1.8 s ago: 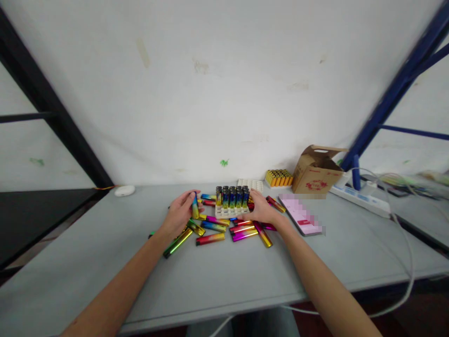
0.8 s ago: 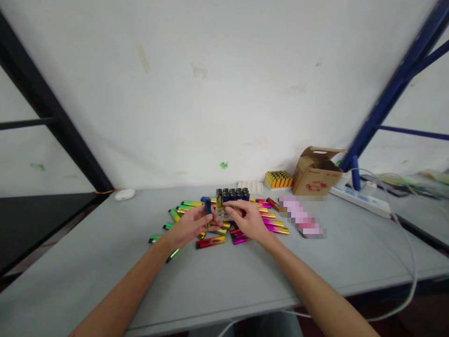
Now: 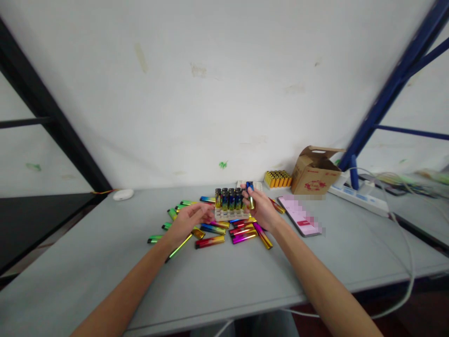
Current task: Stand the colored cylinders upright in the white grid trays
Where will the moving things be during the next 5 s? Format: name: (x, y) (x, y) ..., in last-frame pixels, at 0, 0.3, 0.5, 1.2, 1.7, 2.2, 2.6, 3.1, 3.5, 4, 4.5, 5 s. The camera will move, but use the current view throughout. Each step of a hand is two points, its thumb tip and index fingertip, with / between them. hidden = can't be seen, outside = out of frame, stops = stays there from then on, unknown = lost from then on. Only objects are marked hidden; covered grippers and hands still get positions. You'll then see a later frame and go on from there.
blue and gold lighter: (250, 195) (251, 199) (254, 200) (251, 201) (248, 201) (244, 201) (238, 202) (225, 204) (224, 205) (224, 204) hidden hidden
left hand: (210, 208)/(213, 210) (204, 204)/(206, 208) (205, 204)/(206, 208) (204, 204)/(205, 208) (204, 205)/(206, 209) (203, 203)/(205, 209) (203, 205)/(206, 209) (206, 206)/(205, 211) (207, 207)/(206, 210) (205, 205)/(204, 208) (199, 209)/(201, 204) (201, 200)/(202, 193)
right hand: (248, 186)/(244, 188) (253, 185)/(250, 201) (254, 187)/(255, 203) (248, 192)/(251, 203) (247, 191)/(246, 203) (243, 192)/(235, 197) (235, 201)/(234, 190) (219, 207)/(219, 201) (220, 209)/(220, 200) (219, 202)/(217, 197) (247, 194)/(244, 183) (252, 197)/(249, 191)

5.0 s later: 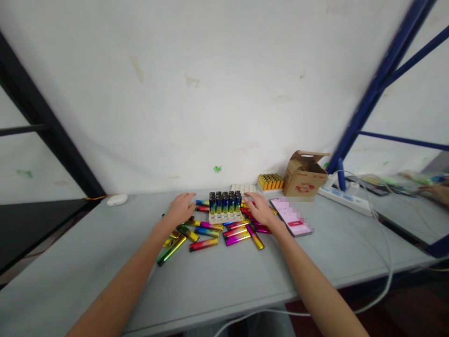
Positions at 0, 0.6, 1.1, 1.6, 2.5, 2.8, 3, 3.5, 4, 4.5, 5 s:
blue and gold lighter: (203, 202) (201, 203) (183, 198) (208, 212) (253, 194) (251, 198) (247, 201) (246, 199) (240, 200) (229, 215) (201, 205)
left hand: (195, 205)/(197, 198) (198, 205)/(197, 203) (187, 194)/(181, 185) (211, 208)/(207, 199) (214, 220)/(206, 197) (214, 222)/(212, 198) (215, 222)/(214, 201) (214, 223)/(212, 205) (213, 223)/(208, 199) (227, 223)/(226, 215) (205, 207)/(207, 214)
right hand: (245, 200)/(242, 195) (233, 224)/(234, 196) (235, 213)/(241, 188) (210, 226)/(211, 218) (249, 196)/(248, 194) (255, 187)/(250, 201) (250, 189)/(247, 205) (252, 188)/(241, 193) (244, 193)/(239, 194) (228, 217)/(228, 211) (238, 204)/(241, 189)

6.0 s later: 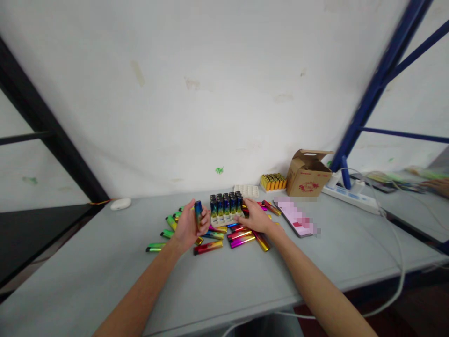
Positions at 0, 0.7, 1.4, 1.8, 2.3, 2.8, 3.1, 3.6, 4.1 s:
blue and gold lighter: (199, 213) (197, 214) (202, 210) (214, 214) (224, 215) (250, 199) (252, 201) (249, 203) (248, 202)
left hand: (198, 199)/(202, 216) (200, 203)/(198, 219) (203, 203)/(207, 206) (220, 213)/(219, 210) (232, 225)/(231, 223) (202, 208)/(198, 200) (214, 228)/(207, 203) (215, 225)/(211, 205) (215, 224)/(211, 207)
right hand: (235, 218)/(236, 203) (235, 218)/(236, 204) (238, 215)/(239, 201) (238, 205)/(231, 201) (228, 208)/(225, 212) (252, 187)/(245, 195) (251, 191)/(250, 202) (250, 191)/(248, 203) (248, 192)/(246, 204)

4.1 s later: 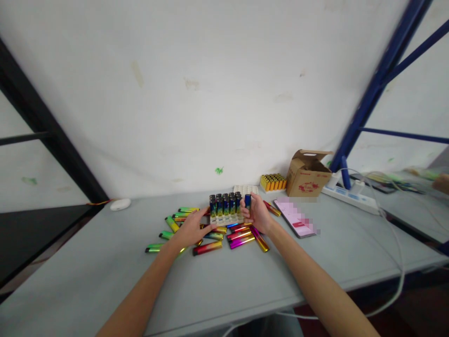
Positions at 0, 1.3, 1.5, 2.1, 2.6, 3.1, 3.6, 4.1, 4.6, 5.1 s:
right hand: (248, 192)/(245, 205) (246, 195)/(245, 208) (246, 197)/(248, 208) (245, 195)/(242, 207) (245, 195)/(243, 208) (246, 197)/(248, 209) (244, 200)/(245, 209) (249, 194)/(244, 202) (244, 202)/(241, 204) (243, 209)/(241, 202)

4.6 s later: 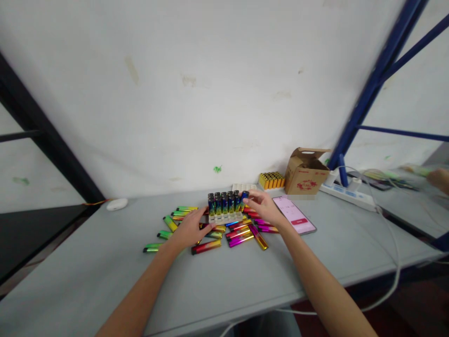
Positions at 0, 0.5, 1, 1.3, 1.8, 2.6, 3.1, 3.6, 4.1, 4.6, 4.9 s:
blue and gold lighter: (211, 235) (211, 235) (211, 235) (211, 235) (211, 235) (211, 235) (211, 235) (211, 235) (210, 234) (214, 225) (216, 218)
left hand: (213, 223)/(210, 208) (213, 223)/(210, 208) (213, 223)/(210, 208) (214, 224)/(210, 208) (202, 218)/(199, 206) (205, 237)/(201, 229) (205, 237)/(204, 231) (204, 238)/(206, 232) (206, 239)/(206, 233) (208, 225)/(209, 226) (214, 217)/(211, 218)
right hand: (243, 200)/(240, 202) (242, 207)/(240, 201) (242, 206)/(239, 200) (252, 199)/(246, 195) (250, 204)/(243, 204) (249, 209)/(243, 198) (235, 222)/(235, 197) (232, 224)/(233, 198) (231, 222)/(233, 200) (236, 215)/(242, 191) (232, 213)/(228, 202)

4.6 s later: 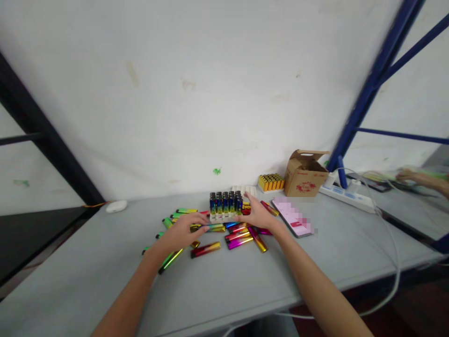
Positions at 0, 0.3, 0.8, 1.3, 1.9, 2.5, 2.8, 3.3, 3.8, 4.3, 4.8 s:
blue and gold lighter: (213, 227) (216, 221) (220, 220) (247, 202) (250, 203) (250, 201) (246, 202) (247, 204) (247, 204) (246, 206) (244, 207)
left hand: (207, 227)/(209, 228) (213, 219)/(211, 220) (215, 219)/(216, 215) (207, 211)/(209, 211) (209, 217)/(209, 214) (209, 220)/(209, 214) (209, 221)/(210, 214) (210, 222)/(214, 222) (210, 222)/(215, 223) (209, 220)/(211, 219) (208, 219)/(206, 215)
right hand: (235, 217)/(241, 193) (231, 215)/(227, 204) (217, 228)/(218, 227) (244, 200)/(238, 204) (250, 193)/(251, 207) (252, 190)/(246, 203) (248, 191)/(244, 204) (248, 193)/(245, 206) (247, 195)/(248, 208) (244, 197)/(247, 210) (242, 200)/(245, 211)

